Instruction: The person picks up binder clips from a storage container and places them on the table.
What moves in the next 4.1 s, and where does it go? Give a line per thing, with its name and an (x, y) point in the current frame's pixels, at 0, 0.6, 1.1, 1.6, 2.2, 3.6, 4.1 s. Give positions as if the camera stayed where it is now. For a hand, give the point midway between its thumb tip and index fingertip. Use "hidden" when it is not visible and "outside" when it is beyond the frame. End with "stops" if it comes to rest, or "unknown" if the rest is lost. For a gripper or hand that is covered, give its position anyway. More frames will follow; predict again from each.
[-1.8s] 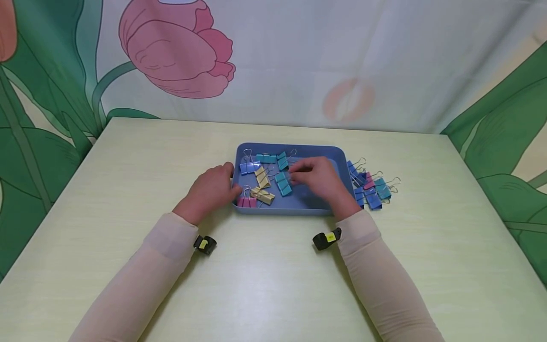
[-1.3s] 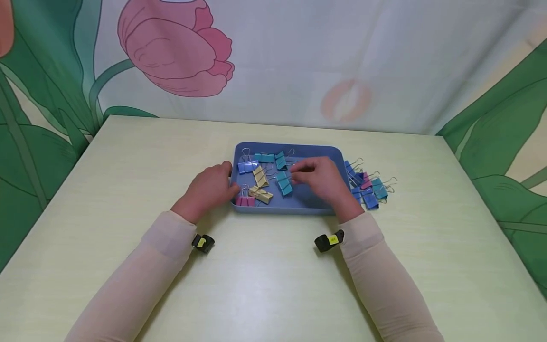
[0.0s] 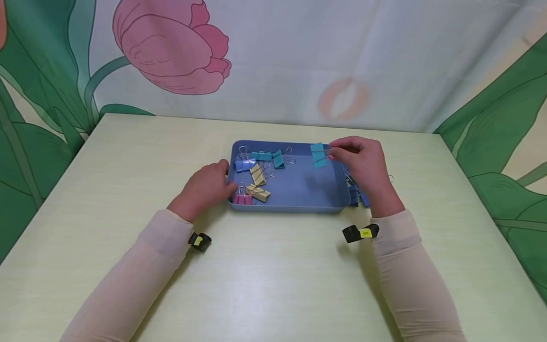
teal binder clip: (318, 155) (343, 148) (357, 148) (365, 150) (370, 158) (366, 169) (367, 170)
right hand: (318, 150) (341, 143) (352, 142) (360, 143) (363, 150) (359, 160) (359, 159)

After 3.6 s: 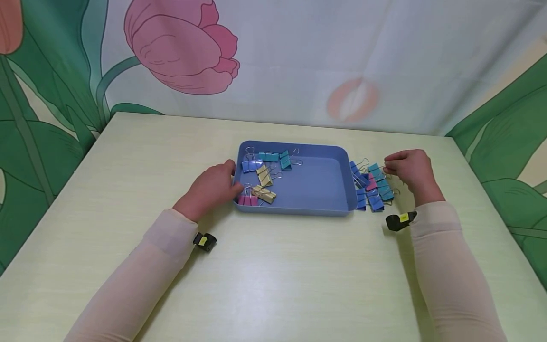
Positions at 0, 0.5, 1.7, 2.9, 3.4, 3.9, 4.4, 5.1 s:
right hand: (368, 162) (368, 162) (359, 140) (330, 142) (320, 144) (306, 147) (294, 150) (284, 153)

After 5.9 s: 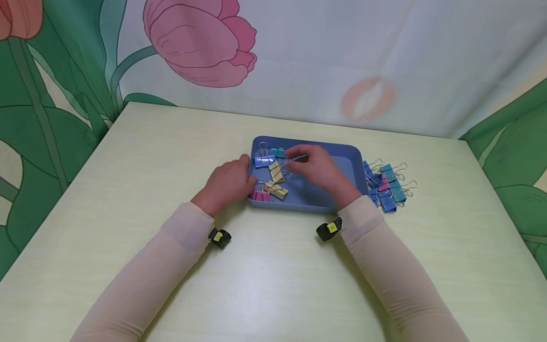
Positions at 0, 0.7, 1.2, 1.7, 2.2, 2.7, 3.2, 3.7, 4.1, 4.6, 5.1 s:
yellow binder clip: (276, 172) (277, 173) (281, 173) (290, 171) (301, 171) (320, 172) (342, 178) (365, 185) (382, 187) (405, 186) (417, 190)
right hand: (278, 161) (276, 162) (280, 164) (290, 163) (302, 163) (320, 165) (342, 171) (362, 178) (379, 178) (399, 177) (410, 179)

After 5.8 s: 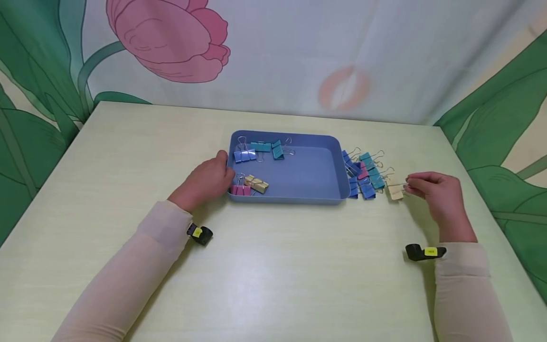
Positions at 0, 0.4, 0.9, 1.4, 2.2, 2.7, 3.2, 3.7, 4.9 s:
right hand: (387, 177) (385, 179) (383, 178) (385, 176) (393, 165) (384, 160) (363, 158) (343, 158) (303, 160)

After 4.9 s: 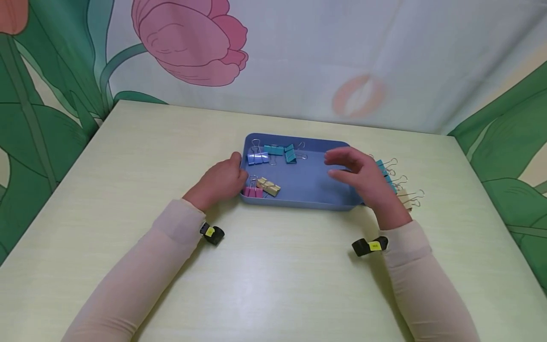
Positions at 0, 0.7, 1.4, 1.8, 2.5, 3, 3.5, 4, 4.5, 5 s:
yellow binder clip: (268, 186) (268, 186) (268, 186) (268, 186) (268, 186) (268, 183) (268, 180) (282, 170) (301, 166) (325, 167)
pink binder clip: (253, 192) (253, 192) (253, 192) (253, 192) (253, 192) (253, 192) (263, 192) (280, 193) stops
right hand: (316, 164) (293, 167) (271, 176) (262, 180) (254, 186) (254, 184) (264, 179) (278, 172) (297, 170) (321, 171)

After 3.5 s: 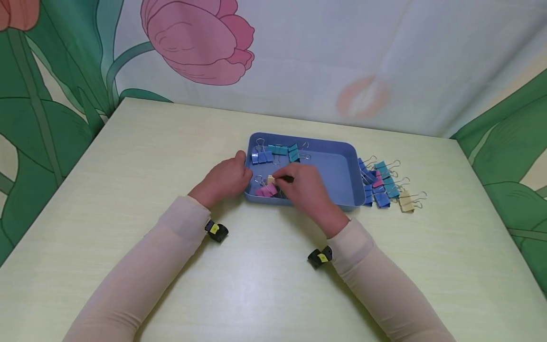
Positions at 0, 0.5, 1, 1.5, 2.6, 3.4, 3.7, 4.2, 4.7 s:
yellow binder clip: (271, 180) (286, 170) (305, 166) (329, 167) (371, 187) (375, 204) (371, 210) (368, 214) (368, 213)
pink binder clip: (267, 191) (283, 193) stops
right hand: (268, 178) (282, 171) (301, 169) (325, 171) (364, 191) (367, 206) (364, 210) (361, 214) (360, 211)

